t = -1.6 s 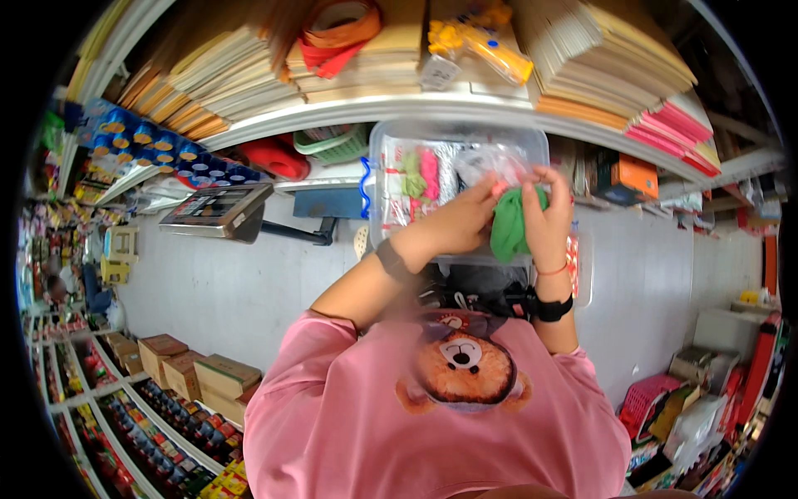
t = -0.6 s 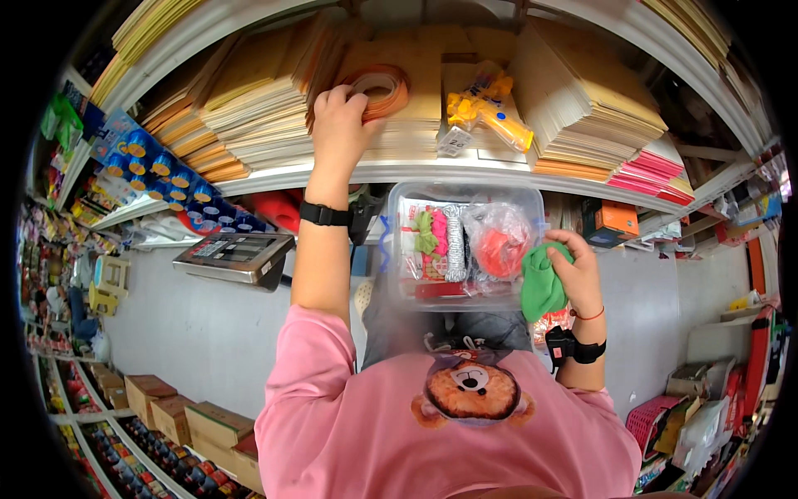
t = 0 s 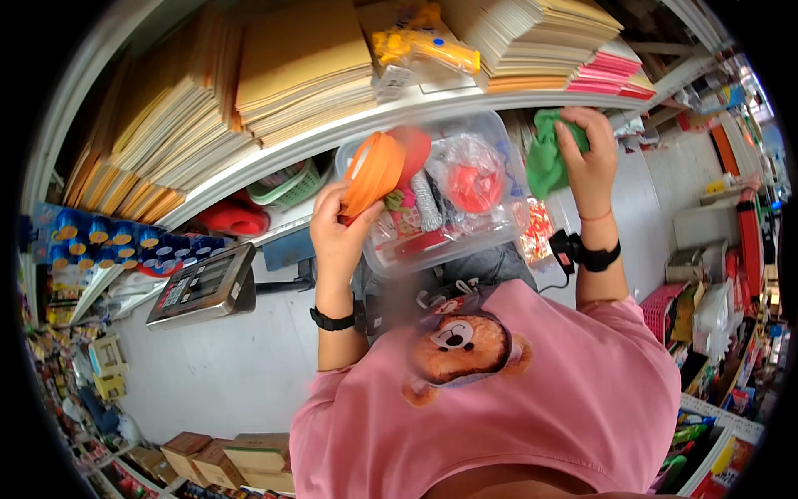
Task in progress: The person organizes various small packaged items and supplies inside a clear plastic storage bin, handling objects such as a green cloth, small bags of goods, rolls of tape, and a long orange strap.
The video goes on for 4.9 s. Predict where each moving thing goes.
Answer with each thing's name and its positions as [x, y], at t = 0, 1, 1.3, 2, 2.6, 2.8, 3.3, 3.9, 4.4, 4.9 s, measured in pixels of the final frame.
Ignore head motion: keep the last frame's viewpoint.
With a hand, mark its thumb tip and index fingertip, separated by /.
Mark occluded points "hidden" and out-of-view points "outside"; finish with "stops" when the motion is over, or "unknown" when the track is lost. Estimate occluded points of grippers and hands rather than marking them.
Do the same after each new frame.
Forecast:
green cloth: [549, 152] [477, 110] [461, 130] stops
red strap: [413, 150] [423, 180] [422, 160] [452, 196] [459, 220] [497, 154] [520, 162] [485, 174] [458, 234] [526, 180]
long coiled orange strap: [373, 172] [392, 199] [392, 191] [421, 193] [409, 193] stops
left hand: [377, 205]/[361, 191] [397, 228]/[380, 211] [397, 227]/[380, 209] [426, 226]/[410, 211] [447, 209]/[457, 182] [455, 192]/[453, 182] [415, 183]/[414, 181] [463, 208]/[461, 153] [468, 203]/[469, 178] [457, 218]/[463, 213]
right hand: [563, 127]/[568, 117] [489, 136]/[480, 111] [476, 163]/[470, 149] [457, 184]/[442, 176] [465, 246]/[450, 247] [523, 174]/[501, 127] [592, 130]/[608, 111] [467, 218]/[457, 217] [466, 269]/[454, 288] [572, 145]/[575, 117]

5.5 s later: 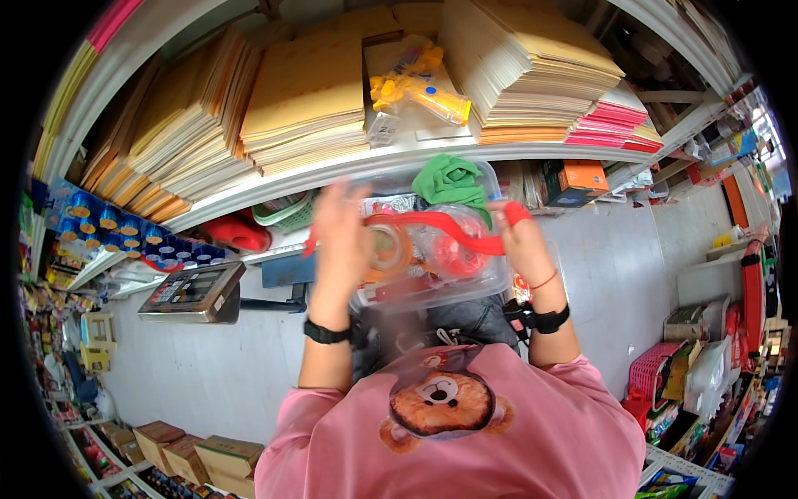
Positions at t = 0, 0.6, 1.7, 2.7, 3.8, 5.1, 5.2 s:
red strap: [459, 233] [469, 226] [455, 262] [470, 225] [477, 240] [447, 244] [454, 262]
left hand: [357, 226]/[365, 187] [427, 250]/[437, 240] [449, 257]/[456, 230] [448, 248]/[451, 235] [447, 267]/[435, 277] [415, 254]/[424, 213] [433, 270]/[454, 228]
right hand: [502, 214]/[493, 209] [452, 225]/[441, 228] [451, 297]/[440, 310] [480, 225]/[475, 258] [491, 202]/[479, 198] [470, 230]/[473, 281] [471, 232]/[473, 284]

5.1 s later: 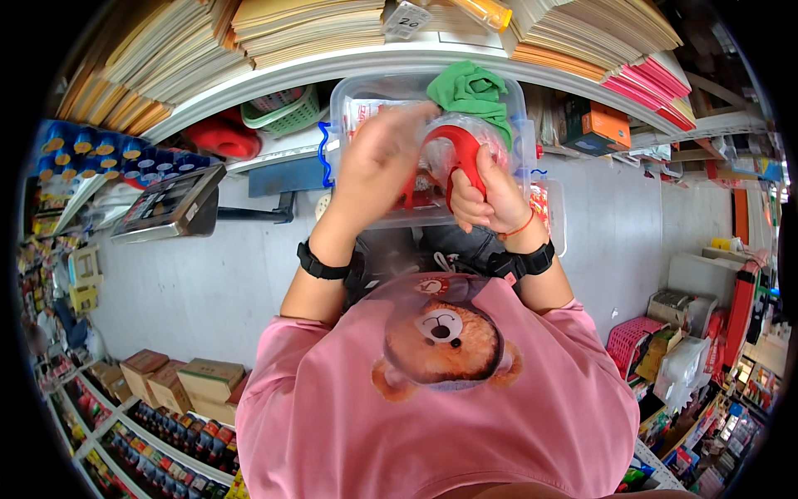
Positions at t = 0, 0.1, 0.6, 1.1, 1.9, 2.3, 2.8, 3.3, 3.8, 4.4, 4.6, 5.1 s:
red strap: [464, 152] [469, 174] [482, 175] [470, 177] [516, 161] [505, 166] [504, 168] [478, 159] [459, 172] [475, 154] [465, 159] [467, 155]
left hand: [425, 157]/[443, 111] [443, 179]/[475, 135] [462, 186]/[483, 158] [464, 181]/[487, 159] [469, 186]/[463, 201] [466, 199]/[458, 207] [463, 201]/[449, 207] [462, 192]/[465, 178] [462, 172]/[459, 162] [396, 160]/[394, 147] [390, 166]/[386, 154] [396, 141]/[386, 140]
right hand: [493, 141]/[485, 199] [493, 143]/[486, 203] [499, 189]/[491, 217] [463, 188]/[478, 215] [575, 129]/[538, 116] [548, 124]/[504, 108] [530, 126]/[500, 106] [524, 149]/[441, 132] [446, 183]/[432, 207] [473, 151]/[471, 192] [465, 158]/[461, 200] [463, 150]/[430, 168]

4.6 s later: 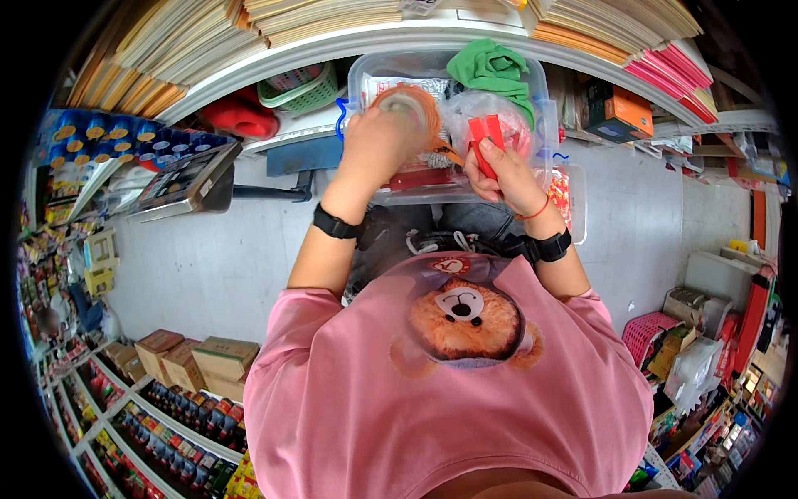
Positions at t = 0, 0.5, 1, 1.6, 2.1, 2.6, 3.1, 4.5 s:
red strap: [485, 138] [488, 135] [466, 156] [504, 117] [467, 186] [465, 184] [465, 184] [470, 177]
long coiled orange strap: [409, 117] [405, 108] [426, 111] [438, 88] [435, 94] [433, 94] [431, 95] [439, 93]
left hand: [409, 145]/[405, 133] [415, 119]/[405, 118] [406, 79]/[411, 65] [454, 137]/[453, 115] [464, 123]/[460, 123] [463, 119]/[464, 118] [463, 119]/[461, 118] [469, 117]/[450, 81]
right hand: [485, 137]/[481, 180] [484, 129]/[450, 148] [437, 182]/[434, 162] [494, 116]/[468, 132] [471, 136]/[438, 175] [459, 149]/[443, 179] stops

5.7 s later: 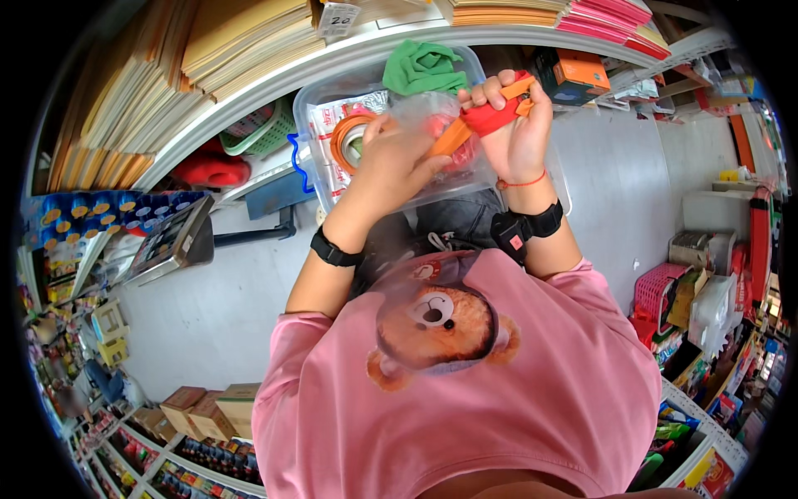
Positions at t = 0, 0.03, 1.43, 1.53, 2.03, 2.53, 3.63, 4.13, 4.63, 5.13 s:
red strap: [491, 116] [493, 115] hidden hidden [423, 166] [456, 124] [506, 86] [508, 92] [443, 114] [443, 120]
long coiled orange strap: [405, 141] [406, 141] [414, 132] [414, 132] [396, 143] [397, 150] [465, 135] [466, 135] [447, 145] [428, 158]
left hand: [441, 163]/[430, 149] [442, 165]/[431, 150] [427, 144]/[420, 109] [425, 145]/[419, 107] [342, 94]/[363, 84] [357, 106]/[323, 85] [453, 181]/[425, 179] [456, 190]/[447, 187] [427, 167]/[441, 155] [424, 156]/[431, 124]
right hand: [533, 81]/[508, 87] [536, 81]/[511, 85] [440, 129]/[398, 162] [440, 130]/[397, 165] [448, 153]/[439, 182] [499, 103]/[494, 138] [519, 89]/[491, 99] [528, 93]/[497, 93] [444, 122]/[432, 121] [424, 160]/[402, 163]

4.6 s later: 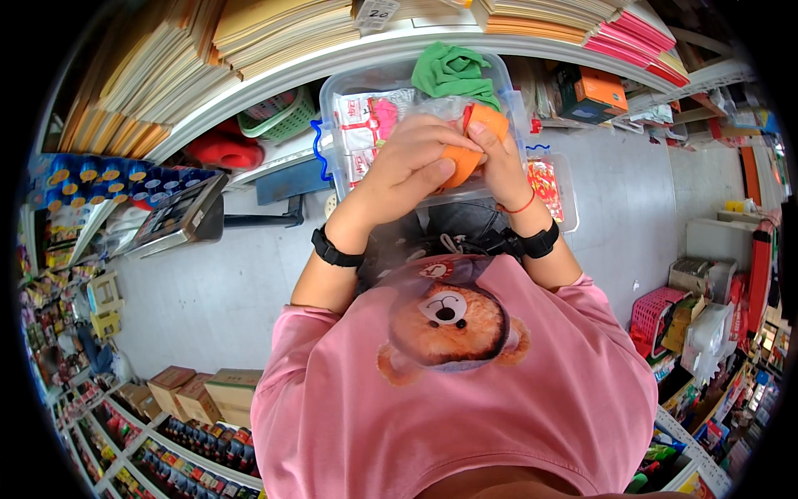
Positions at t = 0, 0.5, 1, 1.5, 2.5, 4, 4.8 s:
red strap: [469, 117] [469, 123] [470, 129] [470, 137] [479, 108] hidden hidden
long coiled orange strap: [471, 147] [452, 159] [435, 138] [498, 141] [492, 128] [437, 159] [432, 137]
left hand: [453, 166]/[466, 156] [448, 156]/[459, 126] [426, 122]/[439, 110] [449, 163]/[452, 159] [443, 147]/[457, 165] [406, 137]/[396, 112] [410, 127]/[440, 98]
right hand: [470, 125]/[457, 123] [448, 160]/[424, 160] [430, 178]/[426, 182] [507, 126]/[488, 136] [462, 126]/[447, 124] [477, 114]/[475, 142] [474, 118]/[455, 144]

